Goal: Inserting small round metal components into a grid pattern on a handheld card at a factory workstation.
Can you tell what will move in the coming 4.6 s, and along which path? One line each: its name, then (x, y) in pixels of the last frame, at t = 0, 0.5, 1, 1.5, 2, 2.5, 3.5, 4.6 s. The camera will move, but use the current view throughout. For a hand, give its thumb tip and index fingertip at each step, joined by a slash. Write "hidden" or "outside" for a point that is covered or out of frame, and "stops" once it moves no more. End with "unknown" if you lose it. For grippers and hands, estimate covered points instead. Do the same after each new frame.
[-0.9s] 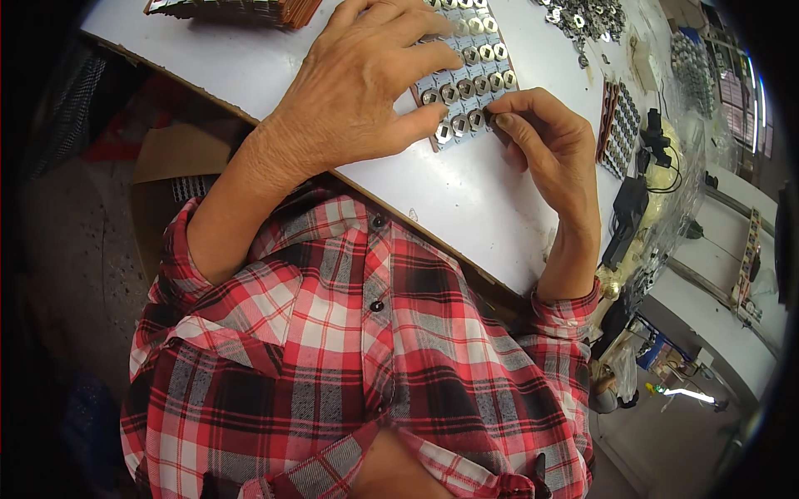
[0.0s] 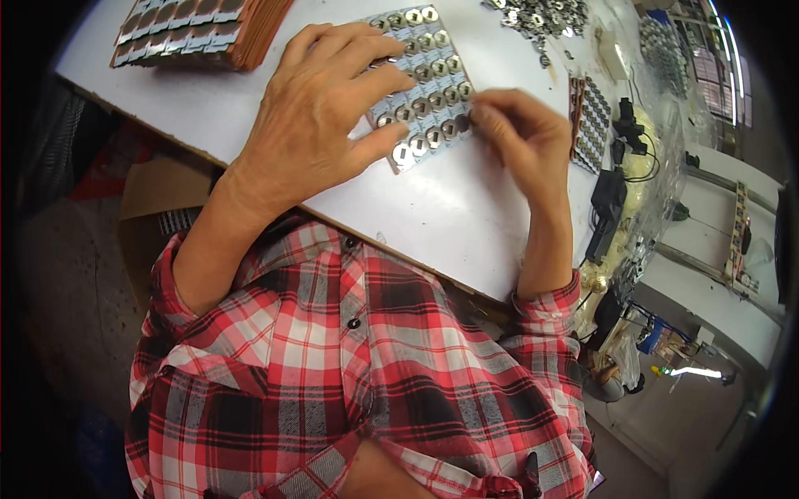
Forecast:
small round silver metal component: hidden (534, 78) (505, 103) (477, 122) (463, 121) stops
small round silver metal component: hidden (491, 81) (491, 81) (491, 81) (491, 81) (491, 81) (474, 125) (476, 119)
left hand: (383, 122)/(404, 81) (389, 119)/(402, 80) (385, 116)/(409, 75) (412, 104)/(416, 74) (411, 100)/(439, 78) (391, 113)/(424, 80) (407, 104)/(436, 84) (409, 108)/(436, 87)
right hand: (485, 109)/(481, 96) (533, 84)/(532, 79) (514, 109)/(509, 100) (484, 121)/(477, 104) (471, 119)/(468, 108) (490, 99)/(490, 80) (483, 125)/(474, 122) (487, 115)/(486, 113)

